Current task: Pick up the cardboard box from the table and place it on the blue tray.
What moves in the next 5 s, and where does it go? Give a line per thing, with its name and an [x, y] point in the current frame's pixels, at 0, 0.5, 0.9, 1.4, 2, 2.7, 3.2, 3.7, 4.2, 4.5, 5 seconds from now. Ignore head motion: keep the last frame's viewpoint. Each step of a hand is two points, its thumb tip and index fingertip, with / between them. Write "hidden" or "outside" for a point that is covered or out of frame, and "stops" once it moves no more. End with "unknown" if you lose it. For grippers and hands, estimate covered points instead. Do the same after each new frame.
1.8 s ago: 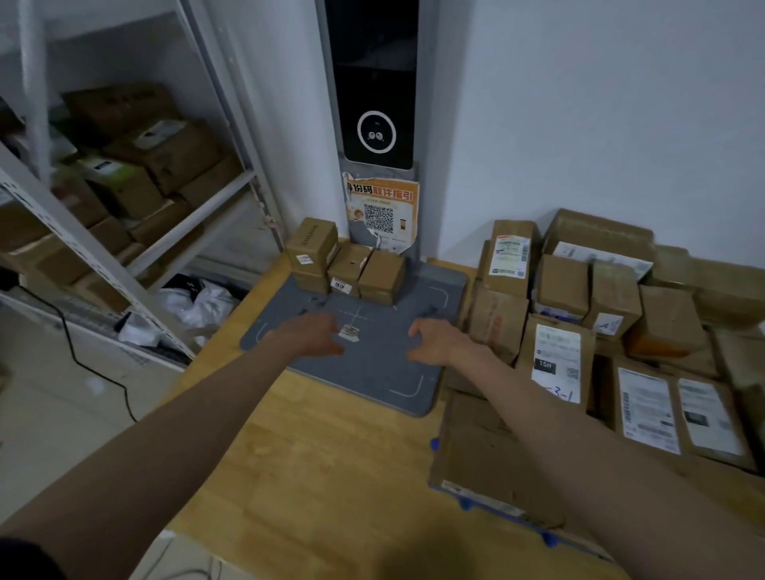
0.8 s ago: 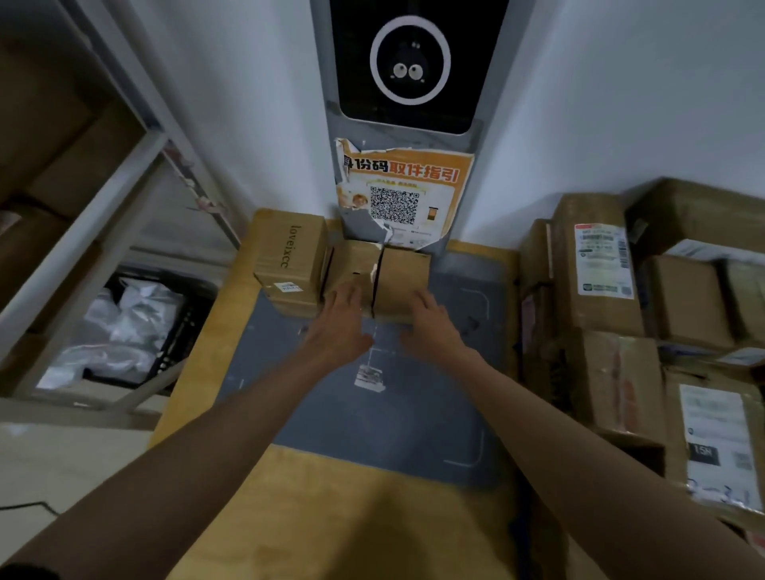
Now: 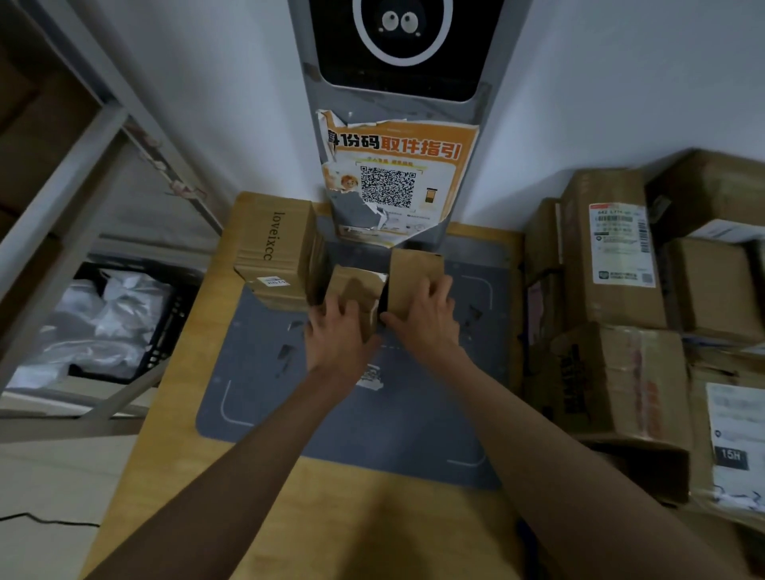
small cardboard box with torn white-edged tape: [354, 298] [347, 327] [352, 402] outside outside outside outside outside outside outside outside
small plain cardboard box: [414, 280] [429, 325] [426, 424] outside outside outside outside outside outside outside outside
left hand: [379, 335]/[352, 315] [372, 380]/[342, 337] [384, 458]/[319, 402] outside outside outside outside outside outside outside outside
right hand: [384, 315]/[420, 291] [397, 369]/[456, 310] [399, 491]/[479, 423] outside outside outside outside outside outside outside outside

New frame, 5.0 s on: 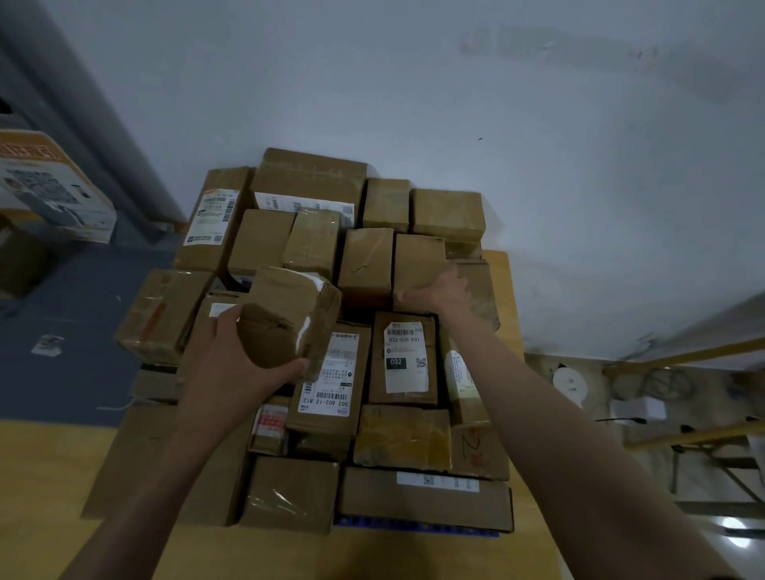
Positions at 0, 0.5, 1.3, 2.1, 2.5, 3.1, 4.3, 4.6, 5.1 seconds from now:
small cardboard box with torn white-edged tape: [288, 319] [317, 323] [409, 329] [413, 338] stops
left hand: [308, 365]/[245, 304] [337, 373]/[273, 310] [450, 366]/[381, 324] [422, 342]/[365, 306] [301, 393]/[285, 343] [0, 521]/outside outside outside outside
right hand: [397, 294]/[454, 271] [420, 302]/[456, 286] [477, 359]/[494, 333] [473, 359]/[498, 323] [417, 370]/[410, 325] [169, 492]/[173, 414] outside outside outside/[17, 333]

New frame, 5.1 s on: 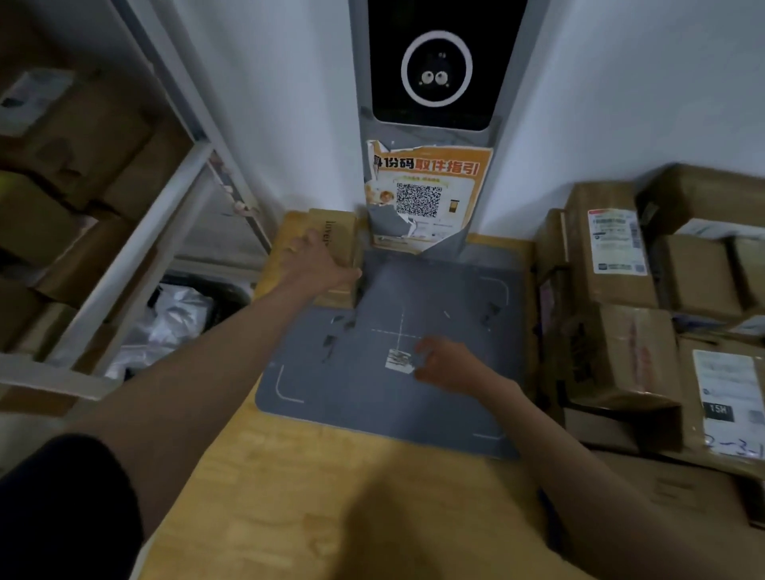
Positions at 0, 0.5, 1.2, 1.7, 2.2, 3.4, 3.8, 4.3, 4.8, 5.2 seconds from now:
cardboard box printed loveixcc: [331, 240] [284, 233] [270, 266] [282, 288] [330, 297] [525, 380] [724, 419] outside outside outside
small yellowish taped cardboard box: [338, 293] [337, 268] [341, 268] [350, 288] [412, 304] [705, 468] outside outside outside outside
left hand: [360, 273]/[312, 232] [299, 258]/[245, 226] [284, 289]/[236, 257] [290, 317]/[250, 277] [345, 361]/[290, 294] [606, 552]/[503, 409] outside/[710, 440] outside outside outside
right hand: [413, 375]/[415, 354] [335, 287]/[354, 264] [321, 297]/[346, 261] [341, 313]/[376, 273] [410, 354]/[459, 296] outside outside outside outside outside

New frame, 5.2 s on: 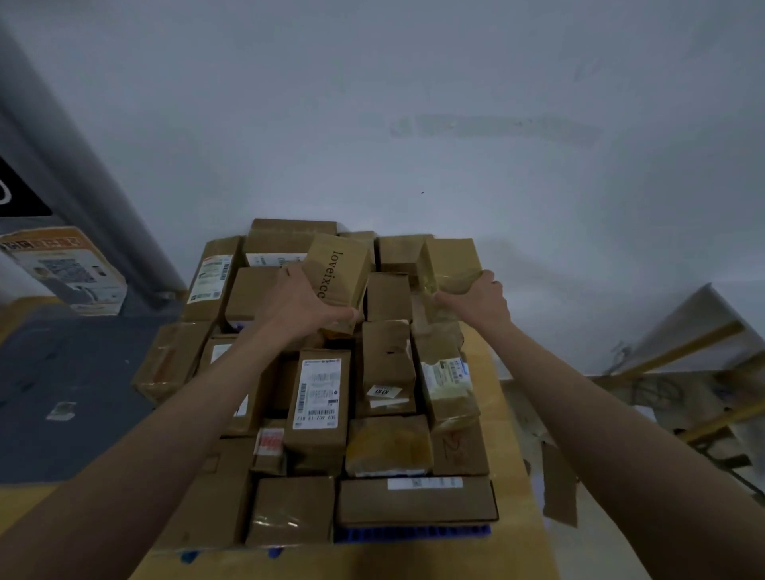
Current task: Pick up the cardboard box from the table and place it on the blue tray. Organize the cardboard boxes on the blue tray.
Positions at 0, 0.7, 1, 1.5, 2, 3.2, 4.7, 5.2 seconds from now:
cardboard box printed loveixcc: [338, 274] [339, 277] [334, 290] [352, 349] [461, 450] [469, 471] stops
small yellowish taped cardboard box: [451, 270] [433, 295] stops
left hand: [358, 313]/[303, 268] [356, 309]/[310, 270] [352, 324]/[301, 281] [368, 403]/[314, 338] [483, 529]/[426, 433] [420, 537]/[401, 482] [300, 537]/[302, 477] [305, 544]/[304, 480]
right hand: [434, 291]/[480, 277] [412, 304]/[458, 294] [417, 308]/[460, 296] [430, 340]/[441, 340] [501, 462]/[498, 469] [524, 527]/[519, 525] [397, 530]/[384, 476] [395, 533]/[384, 480]

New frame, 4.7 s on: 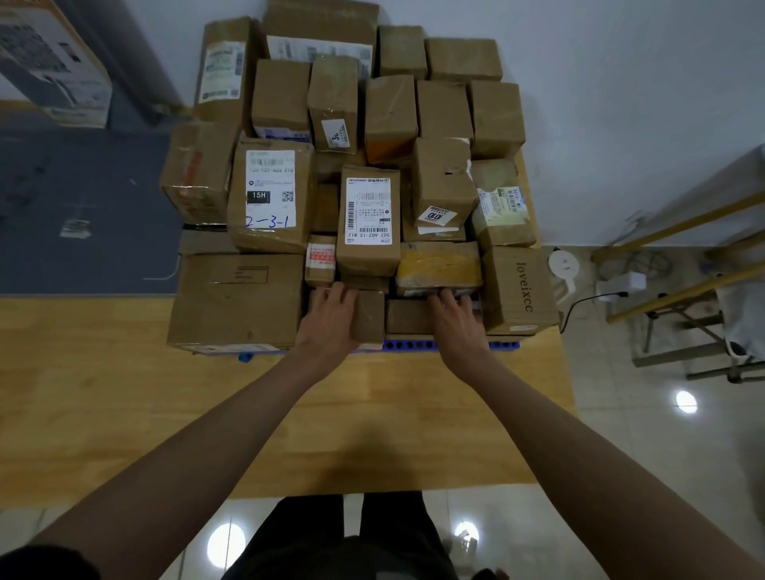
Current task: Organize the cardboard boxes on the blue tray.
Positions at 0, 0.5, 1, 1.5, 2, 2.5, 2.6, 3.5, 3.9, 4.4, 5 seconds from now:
left hand: [355, 341]/[354, 293] [360, 346]/[355, 295] [365, 352]/[358, 292] [276, 330]/[276, 293] [234, 363]/[230, 297] [204, 361]/[212, 298] [197, 365]/[207, 296] [159, 272]/[161, 255] [183, 234]/[190, 215] [199, 236]/[199, 216] [199, 233]/[196, 214]
right hand: [444, 339]/[434, 295] [442, 341]/[433, 299] [444, 345]/[434, 303] [357, 330]/[366, 303] [371, 343]/[357, 304] [362, 348]/[358, 313] [356, 348]/[356, 315] [238, 301]/[244, 273] [237, 301]/[243, 266] [242, 314]/[246, 267] [242, 310]/[246, 266]

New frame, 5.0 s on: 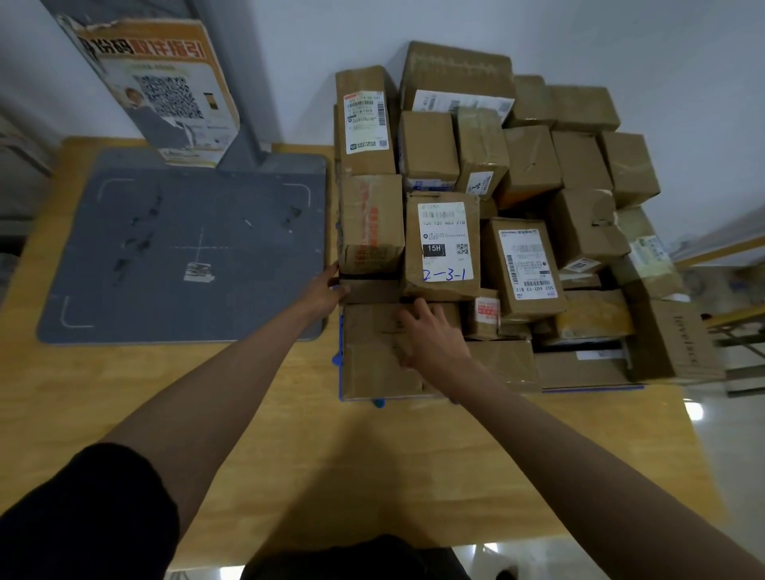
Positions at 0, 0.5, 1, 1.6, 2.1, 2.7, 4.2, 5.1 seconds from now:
left hand: [348, 283]/[335, 261] [316, 249]/[311, 229] [336, 139]/[340, 155] [336, 119]/[363, 145] [337, 110]/[356, 129] [350, 118]/[362, 134] [383, 229]/[362, 215] [492, 325]/[501, 326]
right hand: [409, 364]/[404, 317] [397, 220]/[401, 225] [380, 152]/[376, 134] [367, 149]/[375, 123] [398, 136]/[408, 114] [415, 154]/[428, 132] [452, 280]/[477, 233] [554, 330]/[553, 288]

